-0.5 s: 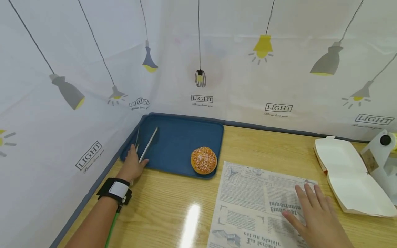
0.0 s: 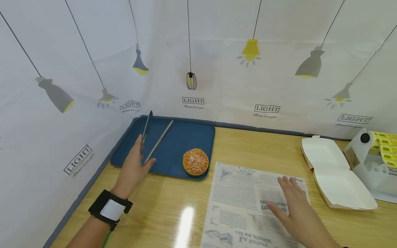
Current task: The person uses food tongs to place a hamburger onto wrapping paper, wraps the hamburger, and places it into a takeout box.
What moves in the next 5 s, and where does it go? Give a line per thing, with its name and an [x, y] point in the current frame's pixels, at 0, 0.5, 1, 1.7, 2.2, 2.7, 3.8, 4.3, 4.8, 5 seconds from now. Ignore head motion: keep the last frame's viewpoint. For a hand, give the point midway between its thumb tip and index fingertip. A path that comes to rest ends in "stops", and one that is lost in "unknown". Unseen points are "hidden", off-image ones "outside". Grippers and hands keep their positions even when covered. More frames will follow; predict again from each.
metal food tongs: [150, 143] [213, 156] [238, 168] [254, 175] [253, 179] [249, 173] [216, 163] [216, 162] [220, 159] [235, 164]
sesame-topped hamburger: [195, 162] [195, 162] [195, 162] [195, 162] [195, 162] [195, 162] [195, 163] [195, 163] [197, 157] [208, 161]
left hand: [151, 146] [208, 156] [233, 168] [231, 179] [230, 182] [197, 189] [149, 195] [151, 196] [152, 196] [156, 196]
right hand: [267, 186] [247, 171] [249, 163] [250, 167] [248, 167] [244, 166] [216, 160] [214, 160] [219, 158] [234, 163]

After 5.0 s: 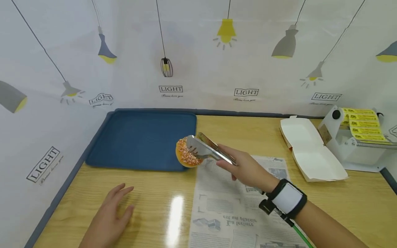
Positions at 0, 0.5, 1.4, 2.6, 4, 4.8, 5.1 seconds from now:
metal food tongs: [216, 153] [274, 190] [284, 206] [244, 145] [157, 142] [120, 154] [122, 153]
sesame-topped hamburger: [189, 152] [241, 185] [249, 200] [252, 198] stops
left hand: [138, 193] [144, 189] [150, 189] [198, 167] [155, 147] [120, 155] [122, 157]
right hand: [216, 152] [271, 186] [279, 201] [237, 135] [236, 143] [270, 155] [274, 159]

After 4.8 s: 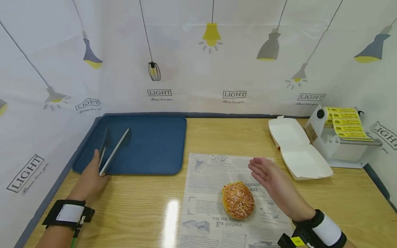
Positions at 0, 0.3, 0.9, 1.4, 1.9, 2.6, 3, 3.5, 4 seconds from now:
left hand: [108, 160] [111, 161] [126, 148] [231, 148] [252, 162] [244, 159] [249, 156] [247, 161] [230, 181]
right hand: [256, 154] [261, 158] [277, 202] [271, 223] [269, 232] [271, 216] [271, 217] [275, 217] [280, 216]

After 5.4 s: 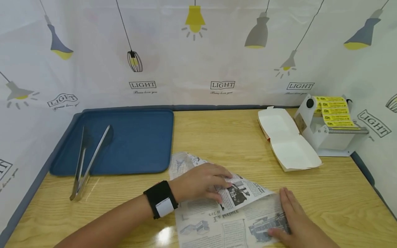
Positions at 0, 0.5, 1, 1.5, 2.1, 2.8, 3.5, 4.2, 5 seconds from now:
newsprint-pattern wrapping paper: [228, 210] [227, 207] [227, 206] [227, 204] [230, 196] [233, 189] [233, 189] [240, 197] [237, 194]
left hand: [226, 191] [228, 185] [228, 184] [226, 187] [217, 198] [220, 183] [230, 165] [239, 176] [233, 177]
right hand: [269, 203] [236, 218] [225, 222] [227, 214] [237, 199] [246, 202] [251, 184] [258, 187] [259, 188]

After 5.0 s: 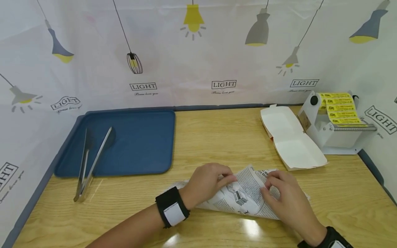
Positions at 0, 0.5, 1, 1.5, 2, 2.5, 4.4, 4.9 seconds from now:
newsprint-pattern wrapping paper: [239, 195] [238, 194] [241, 195] [243, 195] [247, 195] [249, 194] hidden hidden
left hand: [234, 178] [232, 170] [242, 181] [246, 184] unknown
right hand: [261, 189] [260, 187] [258, 188] [258, 187] [287, 183] [293, 200] unknown

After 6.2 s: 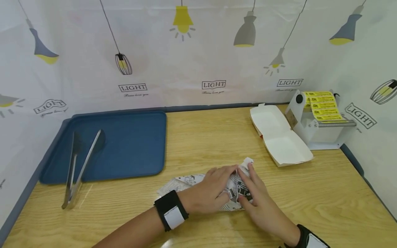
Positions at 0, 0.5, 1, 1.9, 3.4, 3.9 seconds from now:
left hand: [235, 175] [240, 178] [237, 180] [233, 184] stops
right hand: [235, 179] [237, 180] [236, 181] [249, 189] [246, 165] [246, 158]

